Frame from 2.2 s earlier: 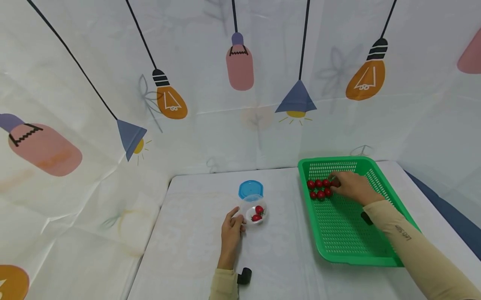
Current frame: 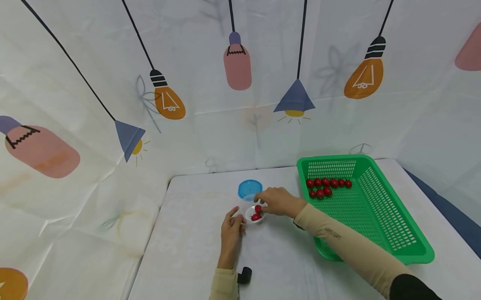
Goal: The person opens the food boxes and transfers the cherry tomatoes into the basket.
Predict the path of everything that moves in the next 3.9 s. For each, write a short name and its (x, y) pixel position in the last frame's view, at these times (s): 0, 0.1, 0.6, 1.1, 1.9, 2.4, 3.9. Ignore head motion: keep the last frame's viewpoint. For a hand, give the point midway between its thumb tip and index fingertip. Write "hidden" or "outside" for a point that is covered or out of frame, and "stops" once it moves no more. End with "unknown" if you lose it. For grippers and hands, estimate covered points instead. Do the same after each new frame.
red cherry tomato: (258, 209) (258, 209) (258, 208) (256, 209) (256, 209) (253, 209) (282, 179)
right hand: (259, 210) (258, 211) (257, 213) (256, 212) (255, 214) (253, 214) (282, 182)

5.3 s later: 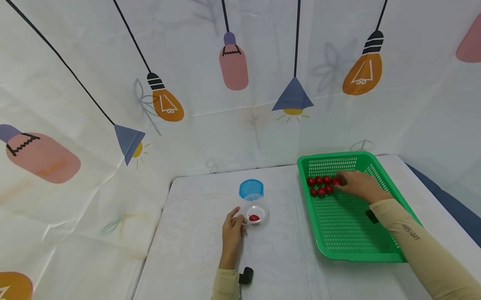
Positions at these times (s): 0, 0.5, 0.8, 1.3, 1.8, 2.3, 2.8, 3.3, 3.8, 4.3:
right hand: (339, 185) (342, 191) (342, 191) (334, 180) (299, 173) (265, 192) (254, 210) (252, 220) stops

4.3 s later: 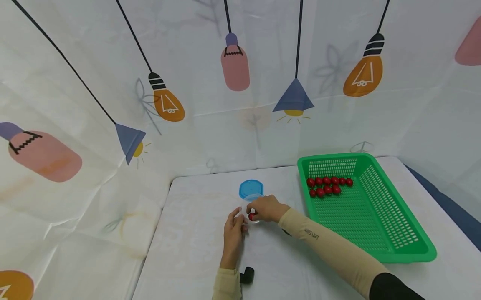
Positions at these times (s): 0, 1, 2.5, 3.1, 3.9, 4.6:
red cherry tomato: (252, 216) (249, 211) (283, 173) (307, 164) (336, 168) (345, 181)
right hand: (251, 220) (250, 216) (284, 177) (308, 166) (338, 169) (352, 183)

